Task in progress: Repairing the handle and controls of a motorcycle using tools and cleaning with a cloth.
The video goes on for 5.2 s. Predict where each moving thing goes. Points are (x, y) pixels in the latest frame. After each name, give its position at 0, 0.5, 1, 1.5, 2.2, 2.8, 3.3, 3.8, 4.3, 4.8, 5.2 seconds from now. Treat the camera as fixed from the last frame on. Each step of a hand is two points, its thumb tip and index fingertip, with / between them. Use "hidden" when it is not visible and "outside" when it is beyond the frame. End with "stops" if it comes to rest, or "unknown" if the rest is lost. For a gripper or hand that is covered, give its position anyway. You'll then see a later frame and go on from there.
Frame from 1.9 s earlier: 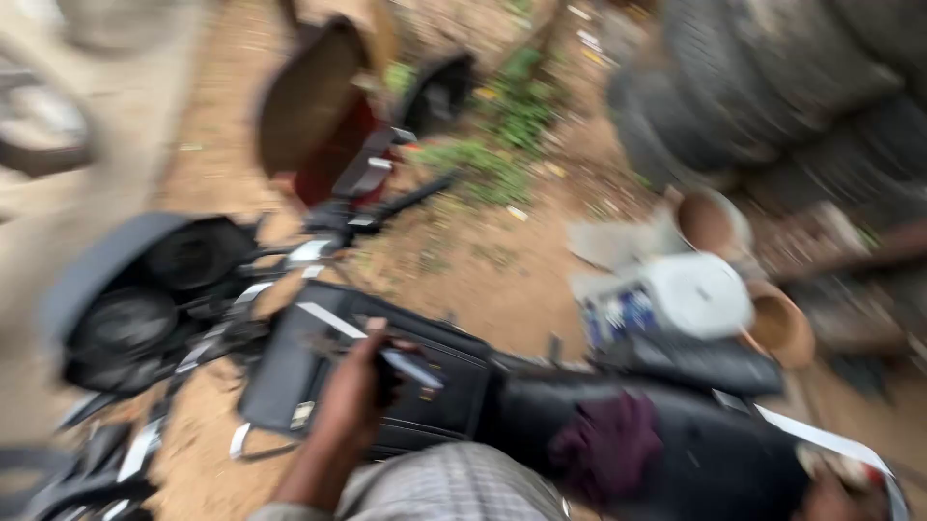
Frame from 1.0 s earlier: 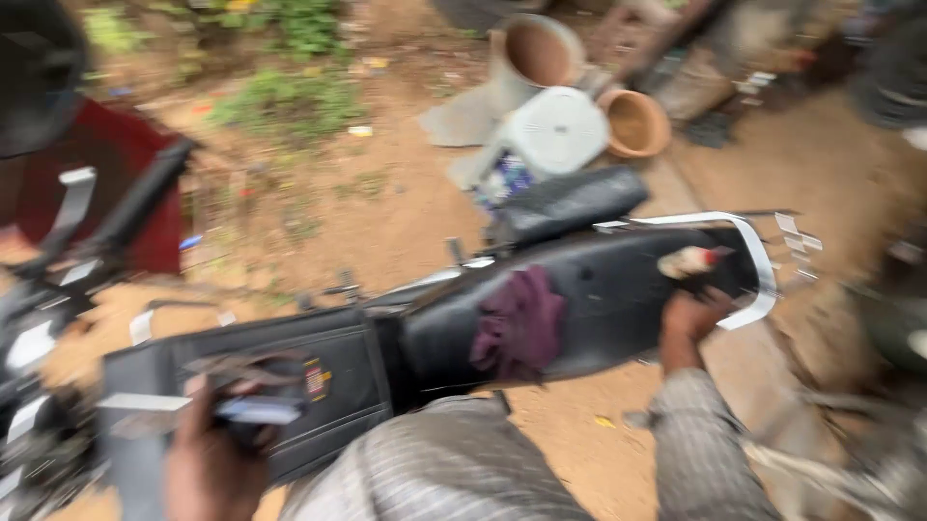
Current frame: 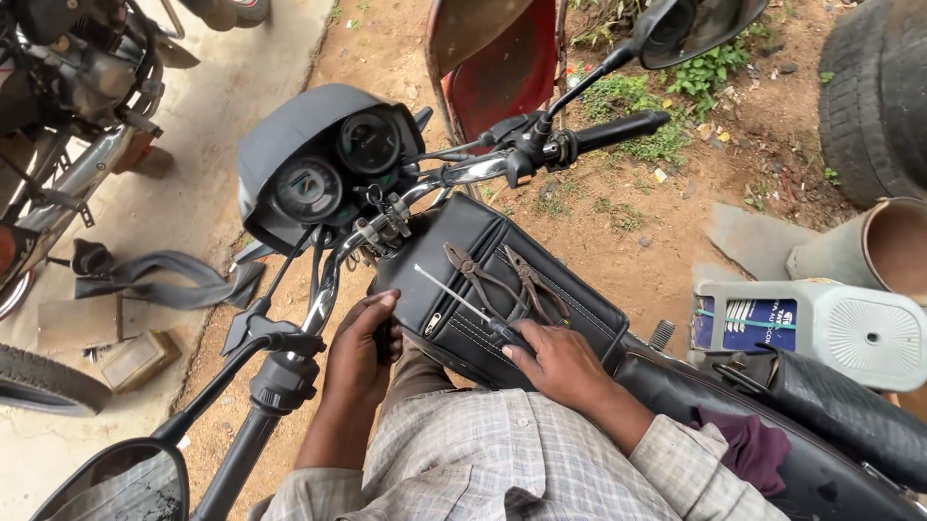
screwdriver with dark blue handle: (490, 320) (478, 325) (409, 297) stops
black plastic switch housing cover: (384, 337) (426, 313) (442, 305) (495, 279) (557, 138) (546, 147) (543, 154) (549, 163) (542, 159) (552, 162) (556, 161)
left hand: (386, 294)/(402, 300) (418, 286)/(442, 278) (431, 273)/(463, 262) (480, 239)/(514, 242) (536, 191)/(531, 198) (544, 188)/(537, 198) (542, 188)/(542, 195) (543, 191)/(537, 201) (503, 204)/(506, 201) (488, 208)/(496, 200) (504, 202)/(507, 202)
right hand: (507, 352)/(513, 333) (488, 357)/(500, 316) (477, 343)/(494, 290) (492, 306)/(498, 250) (564, 158)/(568, 104) (555, 175)/(546, 130) (550, 176)/(546, 134) (550, 186)/(545, 138) (550, 183)/(561, 149) (565, 146)/(550, 167) (576, 147)/(562, 157)

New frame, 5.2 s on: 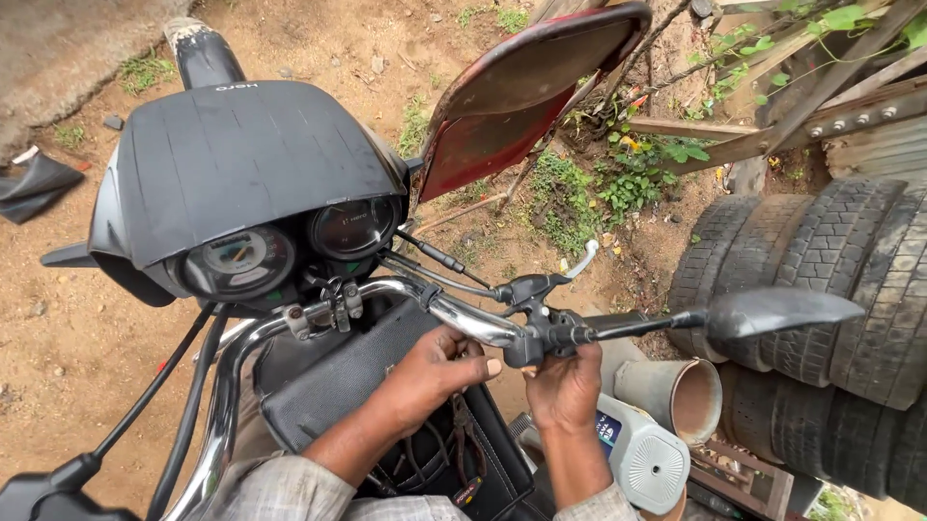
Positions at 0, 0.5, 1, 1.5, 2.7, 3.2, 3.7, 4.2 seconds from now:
black plastic switch housing cover: (562, 337) (589, 369) (596, 391) (570, 348) (557, 300) stops
left hand: (491, 361)/(487, 349) (482, 397)/(481, 379) (487, 405)/(493, 389) (487, 381)/(484, 368) (479, 436)/(493, 388) (490, 497)/(507, 453) outside (473, 510)/(465, 491)
right hand: (586, 332)/(562, 325) (625, 372)/(595, 357) (626, 385)/(591, 370) (599, 346)/(571, 335) (480, 503)/(488, 489) (508, 513)/(513, 499) outside/(518, 507) outside/(608, 492)

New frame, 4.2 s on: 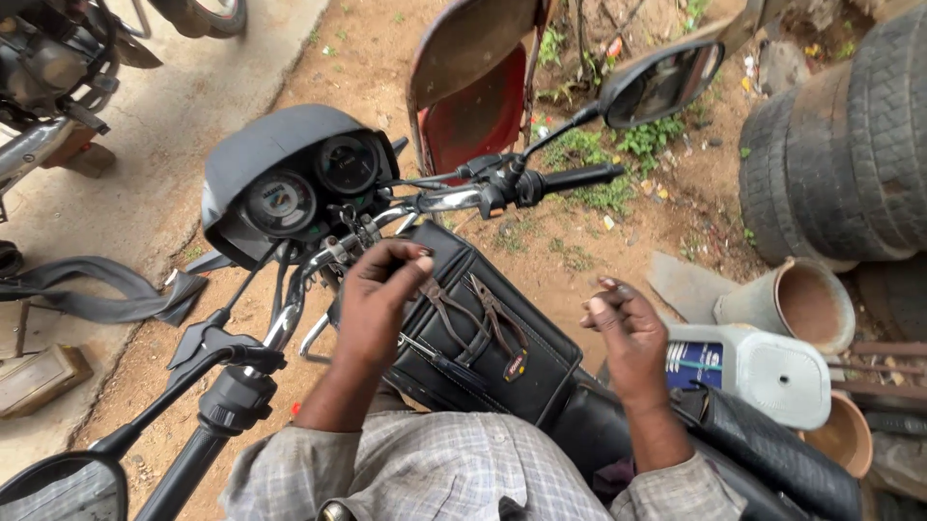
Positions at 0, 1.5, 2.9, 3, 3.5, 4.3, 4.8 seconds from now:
purple cloth: (614, 476) (658, 486) (685, 464) hidden hidden hidden hidden
screwdriver with dark blue handle: (435, 357) (435, 357) (442, 353) (430, 335) (416, 319) (403, 296) (390, 293)
left hand: (436, 274)/(430, 269) (542, 397)/(548, 405) (416, 332)/(432, 337) (420, 333)/(435, 337) (425, 325)/(438, 331) (430, 303)/(443, 310) (421, 302)/(434, 308)
right hand: (593, 308)/(593, 287) (679, 489)/(692, 500) (478, 360)/(467, 349) (475, 364)/(465, 351) (523, 351)/(522, 338) (544, 238)/(547, 224) (527, 190)/(531, 182)

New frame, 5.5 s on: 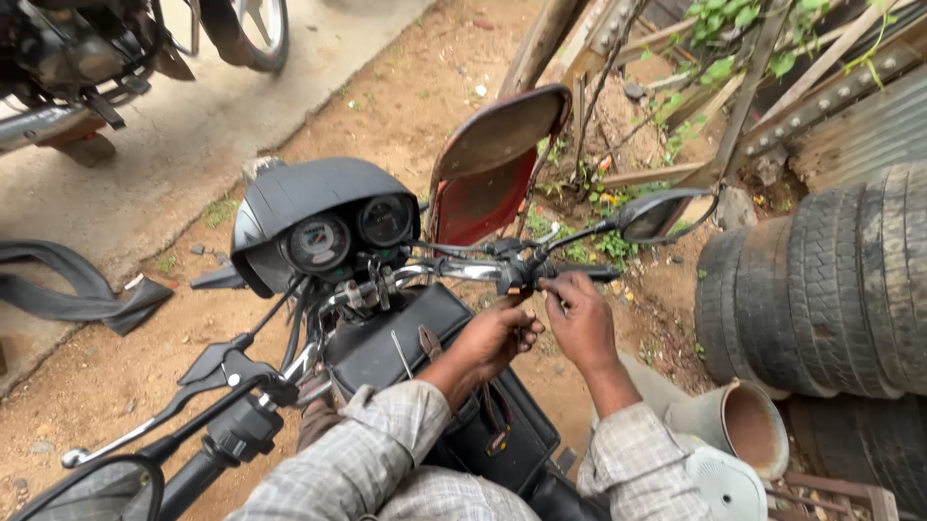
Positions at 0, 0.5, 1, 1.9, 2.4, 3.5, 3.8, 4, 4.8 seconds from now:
screwdriver with dark blue handle: (400, 352) (400, 352) (400, 352) (588, 381) (629, 267) (645, 270) (624, 255) (619, 253) (616, 252)
left hand: (528, 315)/(534, 287) (523, 317)/(533, 298) (509, 332)/(516, 309) (485, 310)/(486, 319) (564, 294)/(554, 288) (529, 346)/(547, 310) (542, 309)/(535, 300) (535, 297)/(529, 300) (512, 261)/(516, 292)
right hand: (544, 292)/(541, 282) (547, 303)/(541, 287) (505, 431)/(504, 422) (609, 407)/(609, 386) (668, 255)/(715, 212) (690, 253)/(738, 213) (656, 237)/(699, 196) (652, 233)/(693, 193) (654, 242)/(668, 184)

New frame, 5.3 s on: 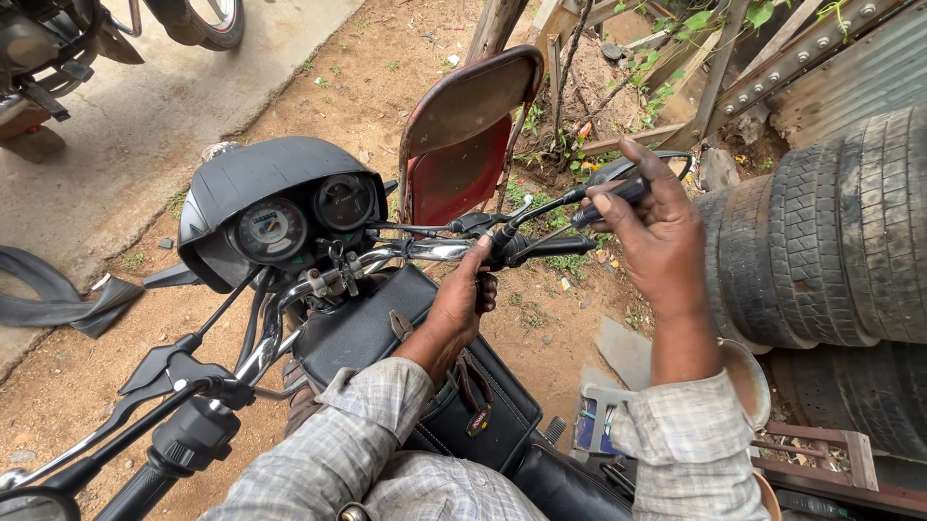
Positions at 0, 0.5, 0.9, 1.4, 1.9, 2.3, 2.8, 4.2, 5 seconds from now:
screwdriver with dark blue handle: (579, 220) (579, 225) (581, 226) (577, 227) (580, 230) (570, 224) (575, 225) (540, 343) (548, 372)
left hand: (483, 239)/(492, 269) (479, 238)/(483, 265) (479, 239)/(487, 265) (482, 239)/(488, 266) (481, 238)/(492, 266) (481, 238)/(484, 265) (483, 240)/(485, 266) (474, 313)/(489, 292) (520, 365)/(510, 274)
right hand: (600, 211)/(616, 151) (627, 190)/(651, 148) (619, 201)/(654, 154) (619, 206)/(640, 161) (629, 193)/(636, 151) (619, 200)/(647, 143) (616, 196)/(637, 159) (516, 339)/(520, 323) (519, 364)/(523, 348)

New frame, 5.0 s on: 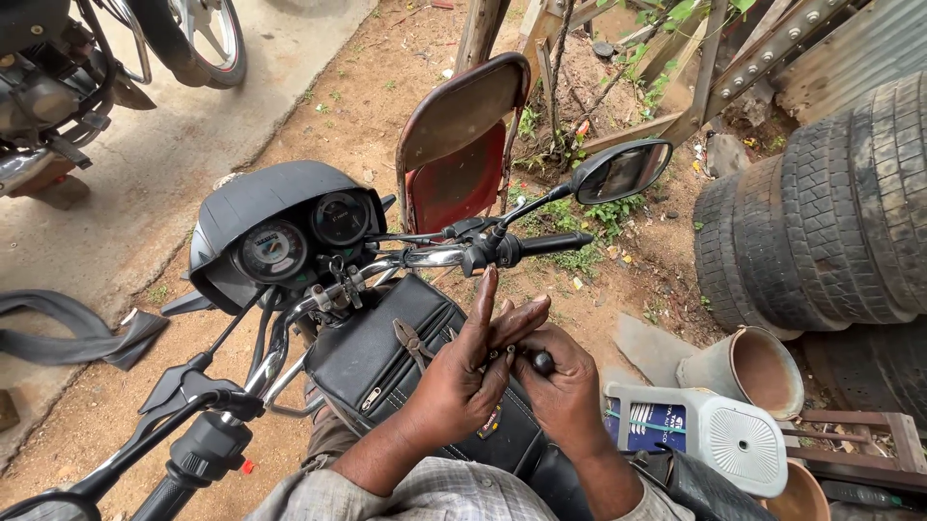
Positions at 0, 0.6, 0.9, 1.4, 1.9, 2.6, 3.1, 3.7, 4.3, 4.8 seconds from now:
screwdriver with dark blue handle: (539, 362) (530, 341) (559, 263) (538, 234) (536, 221) (534, 227) (548, 248) (590, 245) (633, 327) (686, 166)
left hand: (506, 355)/(487, 266) (485, 354)/(486, 282) (455, 319)/(448, 266) (428, 326)/(442, 299) (469, 295)/(475, 284) (522, 269)/(506, 263) (501, 297)/(498, 292) (515, 316)/(526, 294) (512, 315)/(531, 296) (495, 255)/(501, 270)
right hand: (510, 356)/(512, 340) (500, 338)/(501, 338) (531, 266)/(534, 254) (522, 229)/(533, 216) (516, 226)/(524, 218) (514, 242)/(518, 235) (520, 260)/(516, 252) (562, 269)/(558, 262) (656, 302)/(643, 284) (748, 158)/(728, 134)

